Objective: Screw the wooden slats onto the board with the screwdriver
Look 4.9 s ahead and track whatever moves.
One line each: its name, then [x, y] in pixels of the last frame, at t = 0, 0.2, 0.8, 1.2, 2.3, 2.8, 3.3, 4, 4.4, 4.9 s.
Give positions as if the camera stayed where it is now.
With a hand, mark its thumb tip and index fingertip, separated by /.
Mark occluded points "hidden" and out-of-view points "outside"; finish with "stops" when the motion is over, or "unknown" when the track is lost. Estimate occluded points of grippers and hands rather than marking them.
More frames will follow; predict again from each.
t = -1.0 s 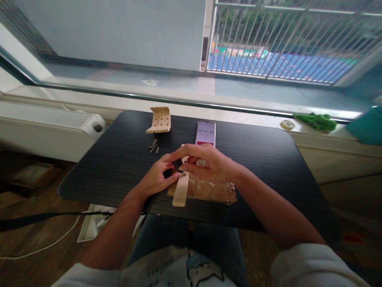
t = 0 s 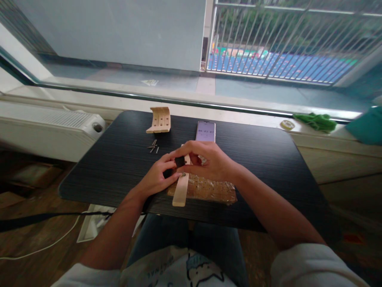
right hand: [177, 171]/[170, 158] [177, 170]/[170, 157] [177, 169]/[175, 156] [177, 168]/[177, 155] [182, 163]/[166, 155] [182, 165]/[168, 156] [179, 168]/[167, 158] [177, 168]/[171, 156] [177, 167]/[172, 156] [177, 165]/[174, 155]

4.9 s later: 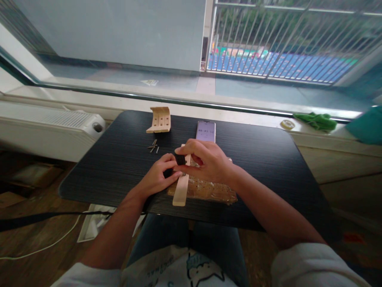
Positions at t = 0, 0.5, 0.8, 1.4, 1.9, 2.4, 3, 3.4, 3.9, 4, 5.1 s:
right hand: [177, 164]/[174, 155] [177, 163]/[177, 155] [176, 165]/[175, 154] [180, 163]/[166, 158] [183, 160]/[169, 156] [183, 163]/[164, 161] [181, 164]/[163, 160] [179, 167]/[166, 158] [178, 167]/[169, 157] [177, 167]/[169, 157] [177, 166]/[176, 156]

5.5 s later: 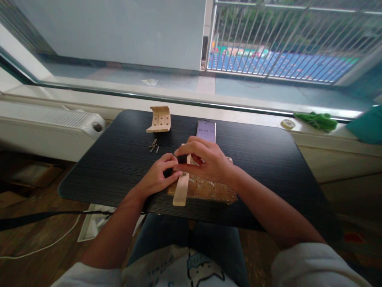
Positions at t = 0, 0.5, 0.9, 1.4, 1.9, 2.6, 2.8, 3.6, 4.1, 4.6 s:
right hand: [176, 165]/[175, 157] [184, 161]/[172, 157] [184, 164]/[172, 155] [183, 164]/[167, 162] [182, 165]/[168, 160] [179, 168]/[171, 159] [178, 168]/[172, 158] [178, 167]/[176, 155] [178, 168]/[170, 156] [184, 163]/[171, 155]

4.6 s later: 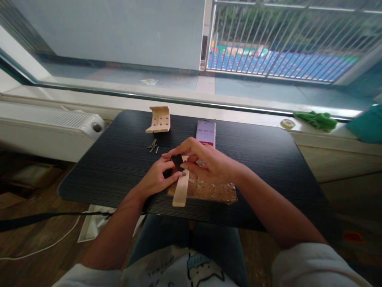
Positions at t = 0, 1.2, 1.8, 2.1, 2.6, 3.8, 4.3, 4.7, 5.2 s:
left hand: [181, 172]/[183, 168] [182, 173]/[183, 170] [182, 172]/[180, 173] [181, 172]/[178, 175] [181, 171]/[178, 174] [181, 172]/[179, 173] [181, 172]/[184, 168] [182, 173]/[183, 170] [181, 172]/[178, 175]
right hand: [183, 163]/[170, 156] [185, 163]/[159, 158] [179, 167]/[165, 159] [178, 166]/[166, 157] [177, 167]/[172, 153] [182, 162]/[172, 153] [183, 163]/[172, 155] [182, 165]/[166, 157] [179, 168]/[166, 158]

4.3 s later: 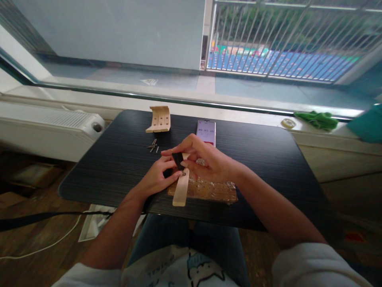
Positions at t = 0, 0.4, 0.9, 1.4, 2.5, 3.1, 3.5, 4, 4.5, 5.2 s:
left hand: [181, 172]/[184, 168] [182, 172]/[183, 169] [181, 172]/[178, 175] stops
right hand: [183, 162]/[172, 155] [182, 164]/[166, 157] [179, 167]/[165, 158] [177, 170]/[171, 157] [176, 169]/[175, 154] [181, 167]/[170, 156] [181, 163]/[168, 153] [181, 164]/[165, 159] [180, 165]/[165, 160] [177, 168]/[172, 156]

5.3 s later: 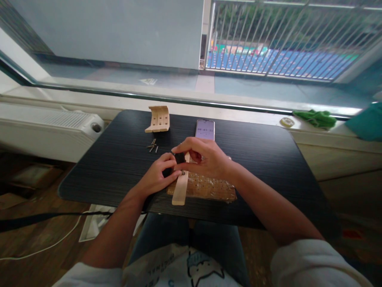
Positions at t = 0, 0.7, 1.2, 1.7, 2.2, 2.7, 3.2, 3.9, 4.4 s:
left hand: [181, 171]/[178, 173] [180, 171]/[181, 170] [181, 171]/[184, 167] [181, 171]/[179, 172] [181, 171]/[185, 167] [180, 171]/[178, 173] [180, 171]/[177, 175] [181, 171]/[179, 173] [181, 172]/[179, 171]
right hand: [176, 166]/[171, 154] [175, 164]/[172, 152] [182, 161]/[168, 155] [182, 163]/[171, 155] [181, 163]/[171, 157] [180, 164]/[172, 154] [177, 167]/[175, 155] stops

